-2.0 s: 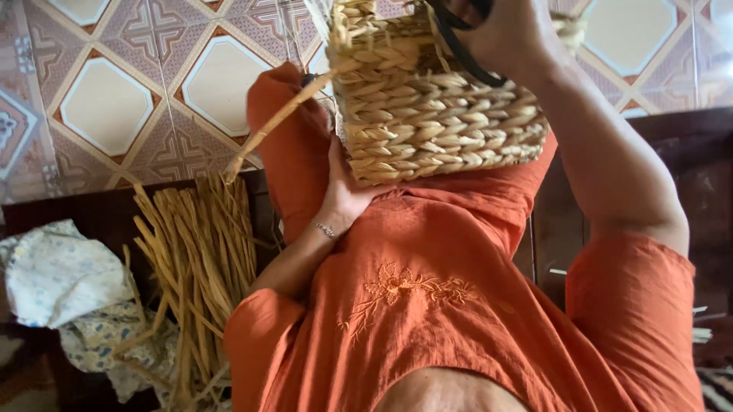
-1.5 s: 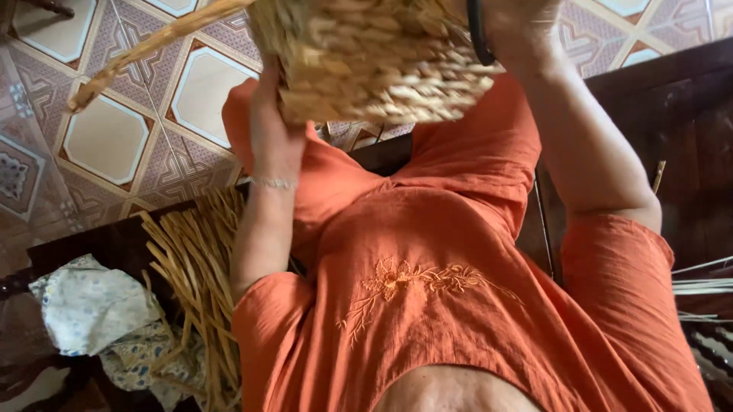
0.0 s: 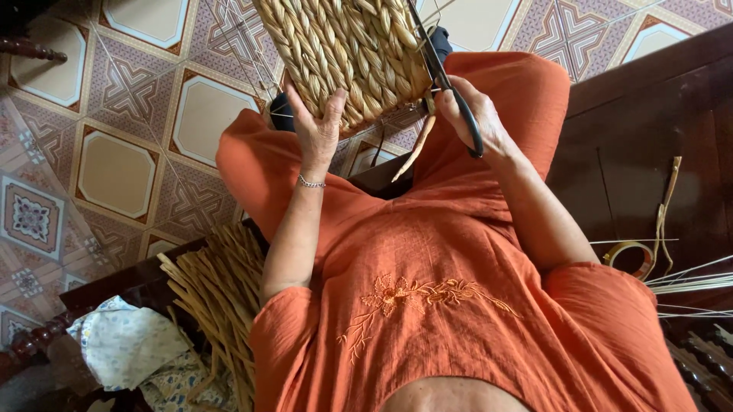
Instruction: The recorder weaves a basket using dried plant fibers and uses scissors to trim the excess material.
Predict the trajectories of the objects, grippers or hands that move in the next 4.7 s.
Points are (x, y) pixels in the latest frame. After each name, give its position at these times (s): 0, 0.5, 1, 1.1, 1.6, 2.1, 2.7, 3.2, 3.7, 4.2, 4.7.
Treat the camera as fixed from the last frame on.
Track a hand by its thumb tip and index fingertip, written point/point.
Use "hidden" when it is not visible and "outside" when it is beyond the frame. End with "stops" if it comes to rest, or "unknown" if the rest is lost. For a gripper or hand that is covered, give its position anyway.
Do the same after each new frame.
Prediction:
woven fiber basket: (347, 55) (351, 57) (349, 54) (348, 54) (345, 49) (344, 48) (341, 44) (339, 38) (332, 31) (333, 28) (328, 17)
large black scissors: (442, 78) (450, 78) (449, 80) (448, 83) (449, 64) (449, 62) (440, 36) (443, 19) outside outside outside
left hand: (340, 96)/(297, 70) (343, 95)/(295, 67) (344, 97)/(301, 72) (344, 97)/(301, 73) (346, 100)/(297, 72) (345, 102)/(298, 73) (343, 105)/(296, 77) (345, 107)/(294, 79) (348, 113)/(297, 81) (349, 117)/(297, 86) (353, 125)/(304, 95)
right hand: (443, 94)/(442, 79) (449, 93)/(445, 76) (444, 92)/(445, 98) (442, 95)/(440, 103) (440, 75)/(449, 56) (441, 70)/(451, 74) (437, 40)/(437, 32) (440, 19)/(434, 26) outside outside outside

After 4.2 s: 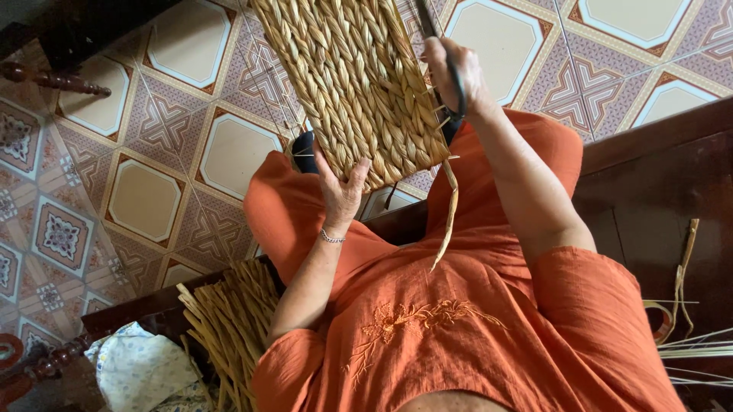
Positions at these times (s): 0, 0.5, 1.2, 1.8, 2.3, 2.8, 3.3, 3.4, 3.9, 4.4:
large black scissors: (439, 46) (427, 18) (425, 11) (434, 0) outside (430, 0) outside outside (436, 10) (434, 5)
left hand: (364, 161)/(320, 131) (368, 168)/(325, 139) (371, 172)/(326, 140) (377, 178)/(330, 145) (374, 183)/(326, 149) (310, 87)/(323, 70) (340, 116)/(307, 87) (345, 125)/(306, 94) (340, 131)/(299, 104) (342, 132)/(301, 105)
right hand: (435, 40)/(429, 59) (428, 12)/(412, 28) (412, 2)/(415, 17) outside outside/(416, 5) outside/(428, 4) outside outside (429, 5)/(426, 16) outside/(430, 20)

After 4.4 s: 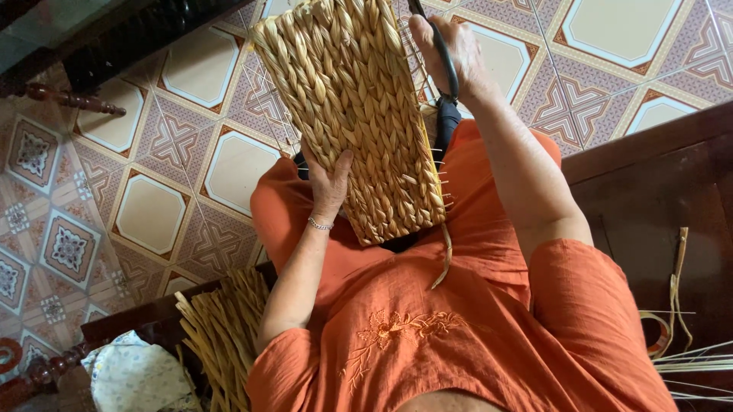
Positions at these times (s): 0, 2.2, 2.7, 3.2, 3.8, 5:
woven fiber basket: (353, 114) hidden hidden (379, 148) (372, 151) hidden
large black scissors: (435, 37) (421, 66) (500, 75) (490, 118) (466, 124) (509, 146)
right hand: (417, 24)/(432, 49) (416, 92)/(417, 36) (474, 93)/(495, 41) (490, 127)/(479, 108) (489, 112)/(477, 145) (496, 140)/(495, 134)

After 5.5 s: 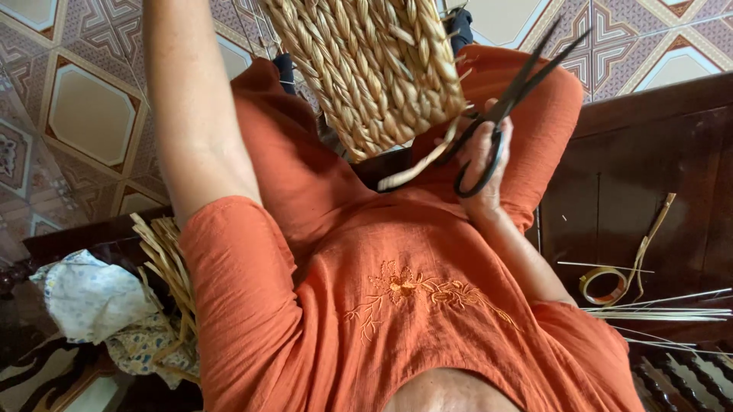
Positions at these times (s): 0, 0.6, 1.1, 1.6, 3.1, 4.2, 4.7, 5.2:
woven fiber basket: hidden (371, 51) (365, 60) (355, 66) (372, 53) (439, 81) (444, 89) (439, 83)
large black scissors: (498, 112) (560, 54) (551, 62) (573, 81) (606, 110) (547, 130) (546, 126) (549, 119)
right hand: (489, 124)/(489, 105) (567, 30)/(582, 12) (569, 50)/(546, 42) (543, 94)/(584, 51) (580, 105)/(618, 77) (513, 142)/(553, 110) (516, 140)/(547, 105) (518, 138)/(546, 104)

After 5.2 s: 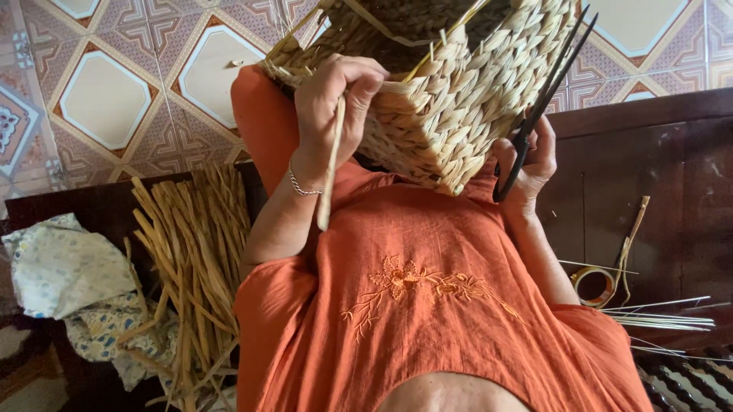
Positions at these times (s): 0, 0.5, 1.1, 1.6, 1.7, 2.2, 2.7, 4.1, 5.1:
woven fiber basket: (429, 80) (431, 74) (435, 72) (418, 88) (415, 85) (417, 81) (416, 78) (407, 81) (414, 62)
large black scissors: (531, 124) (530, 127) (567, 148) (555, 177) (551, 173) (550, 172) (539, 151) stops
left hand: (377, 78)/(375, 78) (407, 93)/(396, 78) (351, 33)/(344, 47) (328, 73)/(321, 85) (322, 72)/(316, 85) (173, 65)/(168, 56) (380, 80)/(386, 63) (325, 35)/(348, 26) (323, 74)/(322, 54)
right hand: (502, 141)/(530, 111) (497, 148)/(527, 117) (537, 154)/(570, 144) (535, 193)/(567, 173) (534, 194)/(564, 172) (534, 193)/(561, 177) (492, 117)/(497, 116) (427, 83)/(408, 69) (372, 81)/(349, 67)

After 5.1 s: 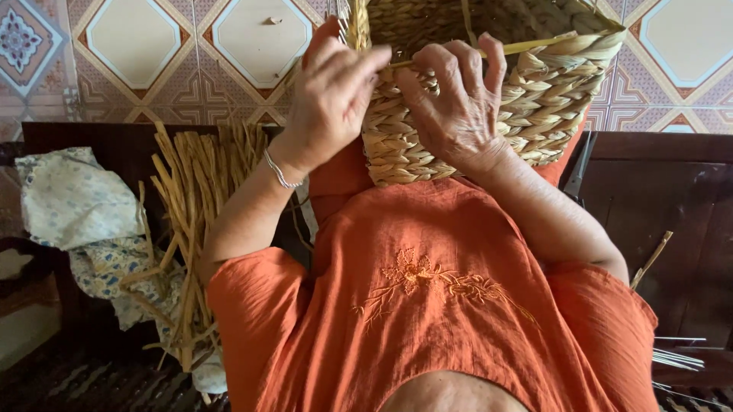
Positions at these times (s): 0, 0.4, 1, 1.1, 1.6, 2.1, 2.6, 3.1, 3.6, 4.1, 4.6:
woven fiber basket: (481, 82) (479, 84) (476, 88) (476, 87) (478, 90) (489, 76) (409, 46) (417, 49) (419, 48) (435, 43) (433, 39)
left hand: (379, 73)/(383, 54) (393, 69)/(397, 68) (388, 60)/(393, 37) (383, 56)/(386, 37) (334, 37)/(339, 33) outside outside (284, 60)/(284, 69) (274, 48)/(263, 40) (524, 19)/outside (529, 13)/(544, 2)
right hand: (428, 90)/(409, 73) (425, 104)/(405, 77) (418, 103)/(418, 63) (419, 103)/(416, 64) (432, 47)/(441, 57) (498, 38)/(504, 40) (544, 64)/(550, 43) (596, 35)/outside (578, 42)/(589, 21) (573, 47)/(580, 24) (558, 54)/(558, 24)

